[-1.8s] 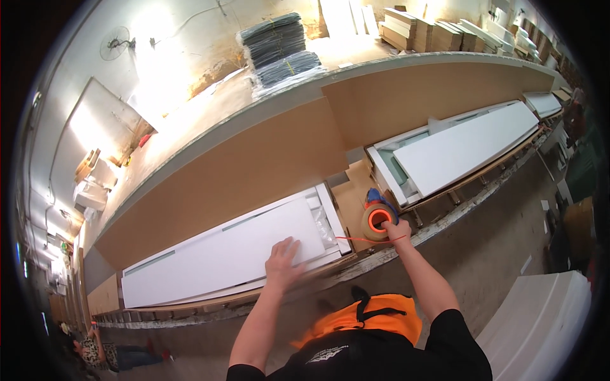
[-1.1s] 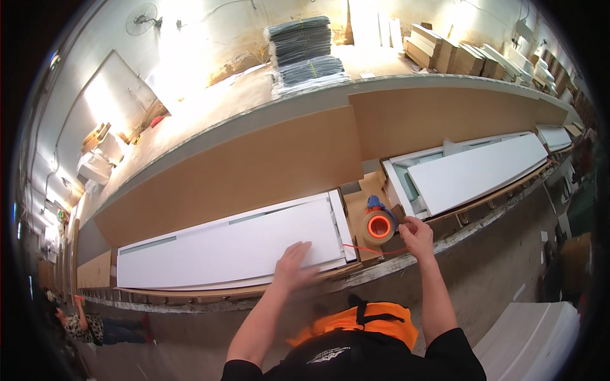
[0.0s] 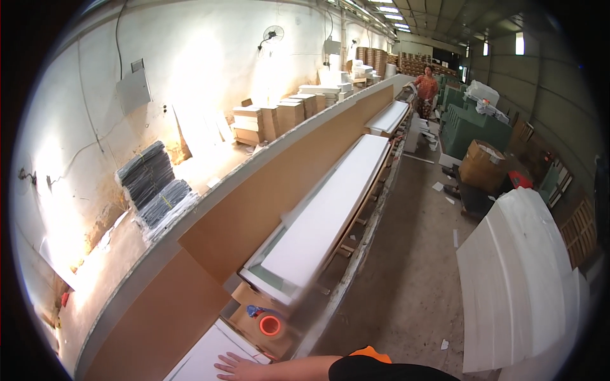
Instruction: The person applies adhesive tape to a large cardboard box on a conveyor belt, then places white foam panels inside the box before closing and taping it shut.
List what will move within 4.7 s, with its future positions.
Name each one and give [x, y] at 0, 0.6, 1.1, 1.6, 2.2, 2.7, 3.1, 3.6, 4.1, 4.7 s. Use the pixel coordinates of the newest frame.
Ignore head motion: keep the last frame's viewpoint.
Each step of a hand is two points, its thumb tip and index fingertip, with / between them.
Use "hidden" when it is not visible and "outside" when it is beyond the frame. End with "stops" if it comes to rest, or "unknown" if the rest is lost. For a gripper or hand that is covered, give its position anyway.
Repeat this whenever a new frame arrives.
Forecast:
long white foam panel: [210, 362] [209, 366] [202, 377] outside outside outside outside outside outside hidden
long DOZILY cardboard box: [181, 348] [181, 348] [175, 367] [171, 371] outside outside outside outside outside hidden
right hand: outside/[219, 375] outside outside outside outside outside outside outside outside outside

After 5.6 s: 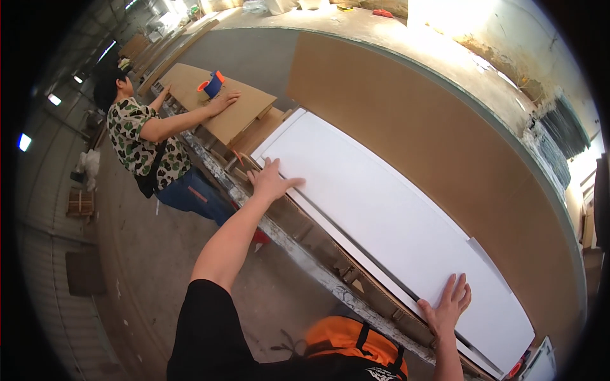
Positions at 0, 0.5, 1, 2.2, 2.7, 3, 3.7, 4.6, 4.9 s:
long white foam panel: [400, 229] [400, 241] [394, 208] [486, 270] [507, 292] [514, 302] [507, 290] [538, 292] [547, 295]
long DOZILY cardboard box: [419, 200] [427, 212] [414, 157] [547, 250] [560, 285] [567, 297] [563, 277] [573, 298] [573, 298]
left hand: [303, 192]/[273, 161] [293, 185]/[266, 167] [287, 149]/[266, 126] [415, 243]/[433, 216] [464, 305]/[486, 283] [468, 305]/[490, 284] [466, 316]/[483, 295] [466, 313]/[481, 296] [490, 319]/[504, 301]
right hand: [417, 306]/[455, 280] [414, 311]/[448, 285] [378, 307]/[421, 261] [491, 318]/[518, 304] [496, 316]/[515, 302] [512, 342]/[530, 330] [510, 345]/[528, 333] unknown

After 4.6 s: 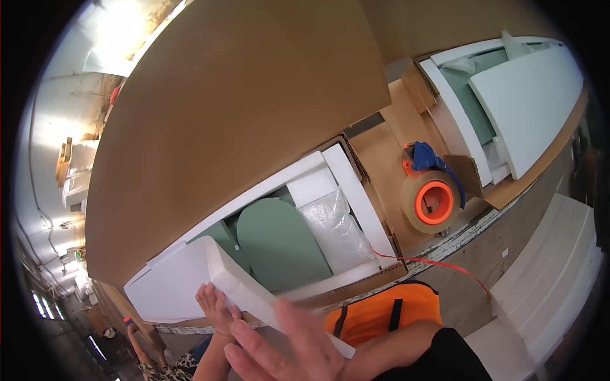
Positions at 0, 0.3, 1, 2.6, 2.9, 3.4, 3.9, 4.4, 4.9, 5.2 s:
long white foam panel: [205, 271] [204, 270] [234, 268] hidden hidden hidden hidden hidden hidden hidden
long DOZILY cardboard box: [234, 195] [234, 195] [234, 195] [209, 281] [226, 266] [218, 284] [260, 318] [276, 311] [293, 307] [307, 301]
left hand: [234, 302]/[222, 288] [234, 302]/[221, 286] [234, 305]/[221, 290] [241, 291]/[228, 274] [250, 293]/[239, 284] [250, 309]/[236, 300] [249, 297]/[225, 283] [207, 216]/[203, 223] [212, 245]/[208, 252] [216, 261]/[206, 251]
right hand: [260, 360]/[245, 341] [249, 357]/[239, 337] [311, 271]/[309, 223] [341, 315]/[321, 301] [347, 293]/[335, 279] [343, 290]/[331, 275] [317, 300]/[320, 293] [313, 316]/[318, 318] [315, 340]/[321, 339] [310, 346]/[313, 338]

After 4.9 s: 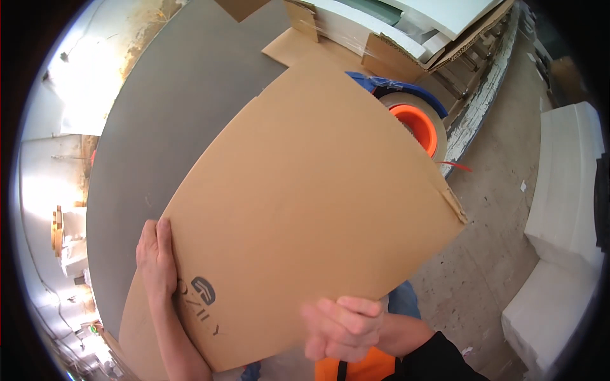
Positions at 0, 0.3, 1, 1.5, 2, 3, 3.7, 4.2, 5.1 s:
orange and blue tape dispenser: [410, 119] [410, 119] [370, 126] [518, 218] [336, 299] [373, 311] [335, 282] [405, 323] [426, 327]
long DOZILY cardboard box: [238, 248] [259, 238] [198, 298] [187, 317] [192, 310] [194, 317] [186, 328] [181, 335] [188, 344]
left hand: [159, 218]/[163, 240] [162, 236]/[160, 237] [293, 333]/[303, 310] [295, 324]/[314, 304] [303, 313]/[317, 293] [303, 316]/[315, 298] [297, 318]/[307, 304] [293, 322]/[303, 308] [357, 266]/[295, 229]
right hand: [317, 330]/[329, 329] [312, 344]/[318, 333] [395, 132]/[383, 111] [531, 240]/[537, 193] [327, 318]/[295, 258] [370, 325]/[373, 300] [317, 310]/[308, 261] [406, 340]/[400, 309] [438, 350]/[427, 325]

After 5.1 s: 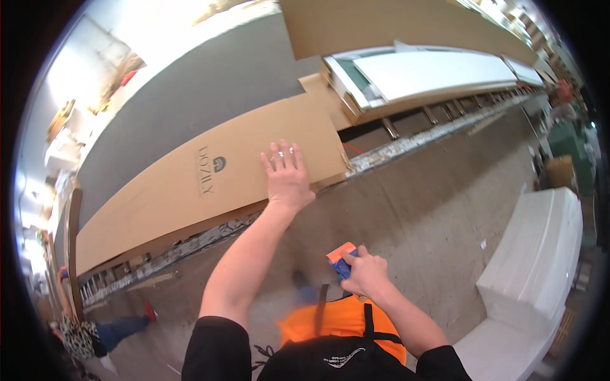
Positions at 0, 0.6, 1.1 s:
orange and blue tape dispenser: [344, 262] [240, 177] [246, 140]
left hand: [311, 190]/[290, 148] [240, 344]/[221, 351] [179, 321]/[178, 321]
right hand: [350, 283]/[345, 258] [249, 180]/[242, 154] [269, 118]/[264, 117]

